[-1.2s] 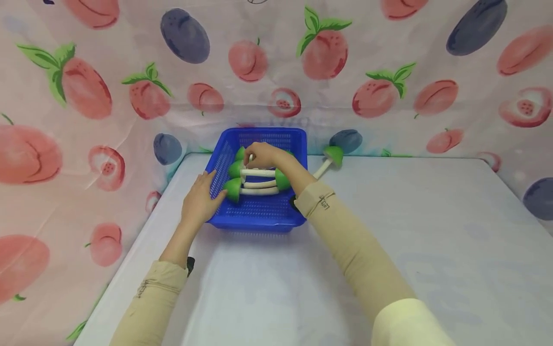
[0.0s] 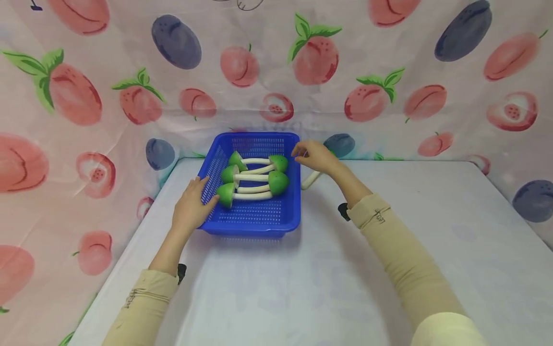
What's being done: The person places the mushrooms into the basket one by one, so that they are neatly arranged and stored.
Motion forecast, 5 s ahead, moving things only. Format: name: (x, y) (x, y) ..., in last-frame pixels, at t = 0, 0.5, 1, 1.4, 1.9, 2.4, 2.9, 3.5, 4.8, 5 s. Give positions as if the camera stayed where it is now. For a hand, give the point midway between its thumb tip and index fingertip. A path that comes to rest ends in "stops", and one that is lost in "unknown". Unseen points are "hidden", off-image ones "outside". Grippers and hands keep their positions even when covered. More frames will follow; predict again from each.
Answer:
green-capped toy mushroom with white stem: (315, 174) (316, 170) (318, 168) (318, 168) (319, 169) (319, 171) (325, 172) (335, 171) (318, 178) (306, 182)
right hand: (296, 159) (314, 157) (327, 162) (329, 161) (328, 161) (329, 164) (334, 165) (344, 165) (330, 171) (319, 174)

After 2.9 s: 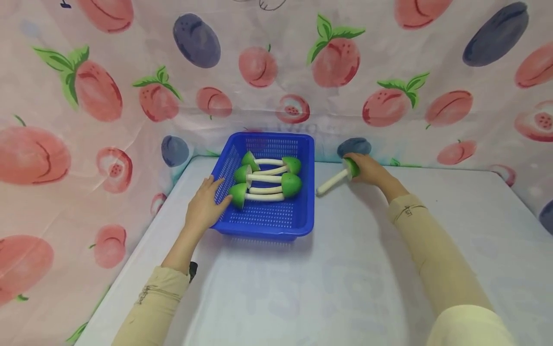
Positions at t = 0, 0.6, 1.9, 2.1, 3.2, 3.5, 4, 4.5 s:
green-capped toy mushroom with white stem: (340, 176) (351, 175) (337, 184) (325, 187) (275, 201) (271, 207) (270, 210) (270, 211)
right hand: (349, 169) (360, 169) (348, 176) (336, 179) (287, 192) (283, 198) (282, 205) (280, 207)

